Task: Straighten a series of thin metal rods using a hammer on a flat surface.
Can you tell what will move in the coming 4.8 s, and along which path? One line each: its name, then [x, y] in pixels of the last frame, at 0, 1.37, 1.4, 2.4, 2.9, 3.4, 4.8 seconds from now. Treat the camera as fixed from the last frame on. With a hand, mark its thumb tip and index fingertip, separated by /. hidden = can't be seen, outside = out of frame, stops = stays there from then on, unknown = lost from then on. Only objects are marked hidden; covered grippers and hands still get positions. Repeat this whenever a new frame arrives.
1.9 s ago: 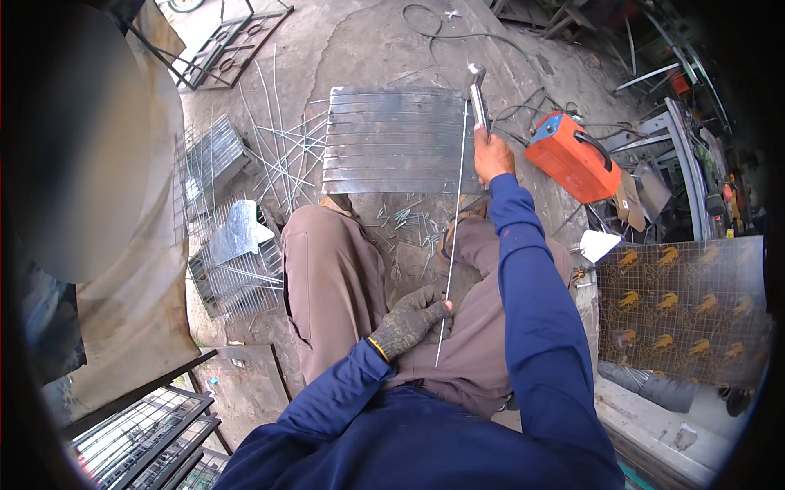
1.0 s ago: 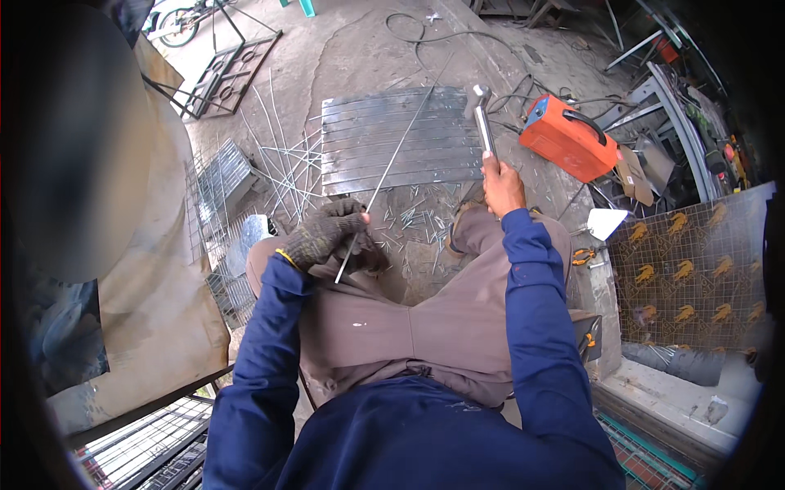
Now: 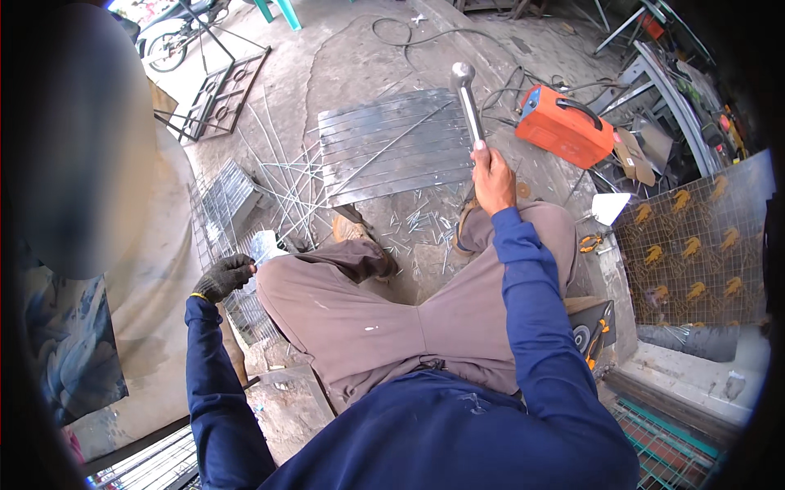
steel hammer: [471, 115] [466, 119] [467, 119] [493, 127] [471, 113] [451, 119] [413, 125]
thin metal rod: [350, 178] [354, 179] [354, 180] [358, 175] [356, 176] [351, 173] [369, 162]
left hand: [252, 267]/[253, 272] [254, 272]/[255, 276] [255, 271]/[256, 275] [258, 267]/[258, 263] [261, 268]/[259, 264] [264, 262]/[264, 256] [280, 249]/[283, 237]
right hand: [477, 145]/[476, 161] [472, 142]/[474, 159] [473, 143]/[474, 160] [497, 145]/[483, 167] [476, 131]/[475, 151] [464, 144]/[466, 167] [429, 159]/[440, 182]

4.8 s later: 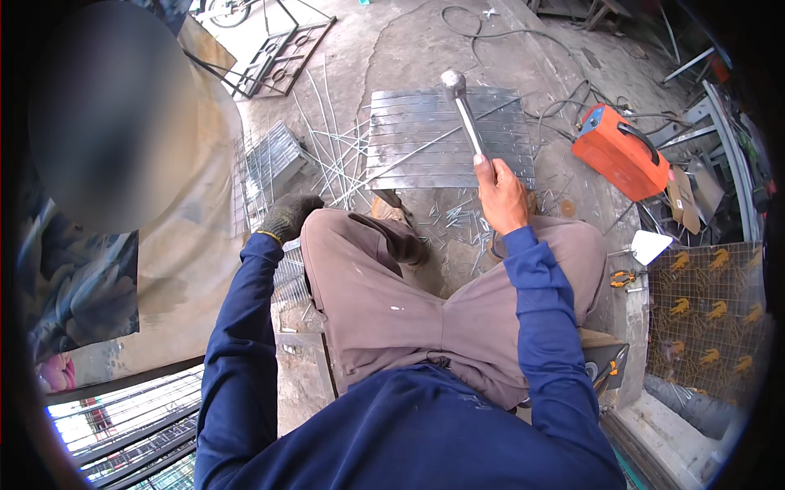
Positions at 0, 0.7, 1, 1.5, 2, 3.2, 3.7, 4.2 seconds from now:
steel hammer: [469, 122] [457, 128] [460, 128] [461, 131] [452, 147] [448, 158] [446, 143] [468, 131]
thin metal rod: [420, 149] [436, 141] [436, 140] [438, 138] [449, 133] [453, 132] [455, 133] [446, 137]
left hand: [315, 219]/[320, 208] [327, 213]/[332, 202] [332, 209]/[337, 200] [341, 207]/[346, 196] [347, 204]/[351, 196] [347, 203]/[346, 194] [353, 207]/[352, 194] [344, 209]/[347, 198]
right hand: [478, 160]/[486, 185] [468, 167]/[477, 188] [471, 170]/[481, 190] [472, 171]/[484, 191] [463, 180]/[477, 198] [471, 193]/[485, 213] [460, 183]/[471, 203] [476, 174]/[486, 195]

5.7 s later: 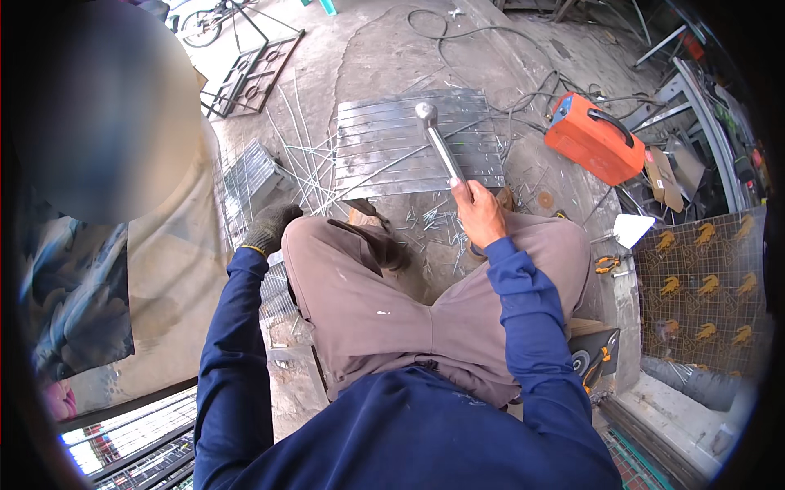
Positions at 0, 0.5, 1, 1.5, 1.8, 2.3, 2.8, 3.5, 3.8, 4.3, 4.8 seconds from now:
steel hammer: [442, 151] [480, 133] [466, 133] [403, 161] [397, 166] [395, 170] [379, 181] [475, 143] [483, 134] [517, 190] [514, 168]
thin metal rod: [395, 162] [379, 166] [389, 161] [399, 153] [405, 150] [411, 146] [405, 148] [403, 165] [475, 162] [454, 162] [453, 161]
left hand: [297, 233]/[298, 219] [277, 233]/[280, 226] [295, 222]/[299, 215] [309, 219]/[313, 209] [315, 215]/[318, 206] [323, 215]/[324, 204] [324, 215]/[328, 204] [376, 193]/[389, 192] [455, 168]/[481, 167] [445, 162]/[467, 162] [441, 169]/[466, 177]
right hand: [456, 178]/[464, 198] [484, 166]/[482, 189] [474, 171]/[468, 185] [424, 194]/[439, 212] [418, 196]/[434, 211] [414, 198]/[430, 211] [403, 211]/[418, 219] [477, 175]/[473, 194] [484, 166]/[466, 177] [511, 190]/[501, 206] [490, 205]/[495, 214]

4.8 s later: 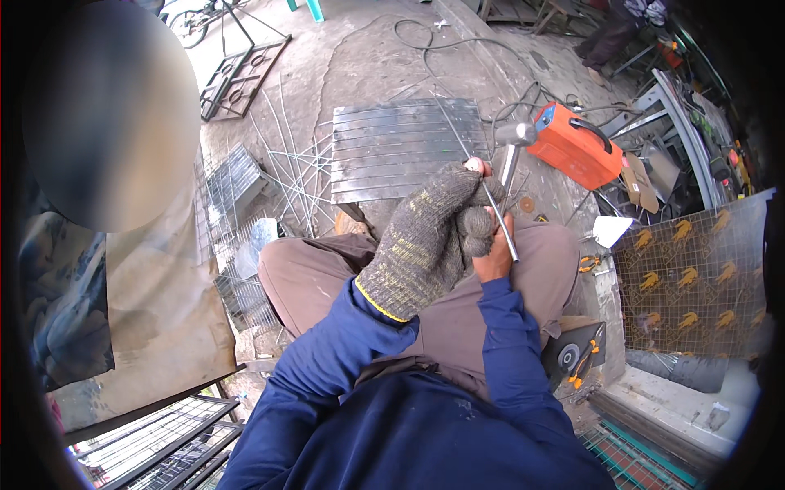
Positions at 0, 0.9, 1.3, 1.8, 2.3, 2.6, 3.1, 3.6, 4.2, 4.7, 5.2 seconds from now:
steel hammer: [508, 171] [428, 186] [433, 206] [431, 204] [432, 202] [435, 195] [496, 109] [498, 115] [485, 119] [479, 120] [466, 135]
thin metal rod: [471, 159] [465, 163] [369, 177] [345, 144] [363, 149] [356, 171] [355, 174] [362, 176] stops
left hand: [462, 165]/[481, 174] [457, 175]/[479, 172] [336, 235]/[337, 242] [275, 215]/[279, 214] [273, 219]/[278, 212] [248, 250]/[251, 243] [247, 255]/[249, 246] [246, 259]/[248, 250] [244, 259]/[246, 250] [247, 259]/[248, 251] [253, 258]/[255, 250]
right hand: [487, 206]/[489, 215] [449, 259]/[451, 232] [436, 242]/[449, 227] [438, 239]/[447, 225] [437, 234]/[443, 225] [443, 228]/[445, 225] [501, 145]/[485, 159] [494, 142]/[489, 156] [486, 149]/[486, 168] [483, 153]/[482, 171] [472, 162]/[472, 181]

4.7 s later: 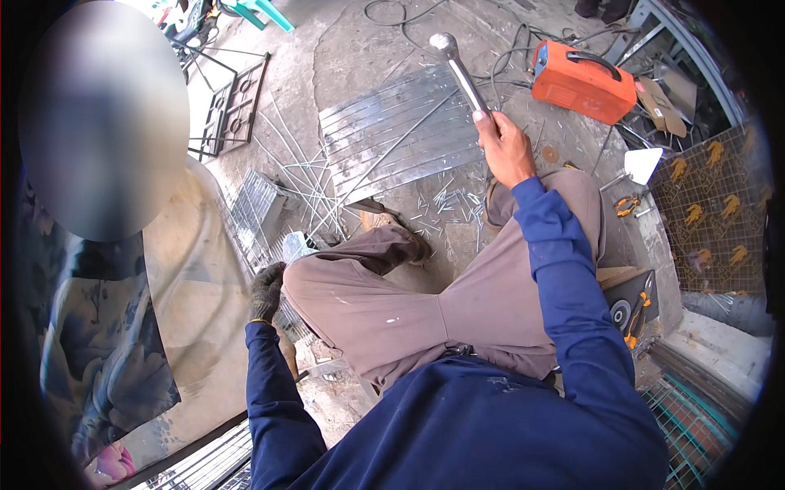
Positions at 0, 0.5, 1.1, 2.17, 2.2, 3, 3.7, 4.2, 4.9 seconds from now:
steel hammer: [465, 82] [457, 102] [441, 121] [420, 134] [418, 130] [450, 125] [464, 122] stops
thin metal rod: [369, 169] [373, 172] [380, 161] [384, 167] [382, 167] [358, 148] [448, 172] [447, 168] [443, 161]
left hand: [284, 274]/[284, 266] [289, 271]/[290, 263] [292, 263]/[292, 256] [295, 261]/[296, 253] [295, 261]/[295, 252] [291, 251]/[292, 245] [441, 191]/[466, 177] [422, 170]/[456, 166] [478, 236]/[480, 237]
right hand: [479, 116]/[486, 134] [471, 127]/[479, 147] [458, 146]/[470, 160] [437, 165]/[454, 177] [439, 162]/[455, 176] [467, 156]/[476, 167] [480, 149]/[485, 167] [477, 155]/[484, 165] [479, 145]/[480, 170]

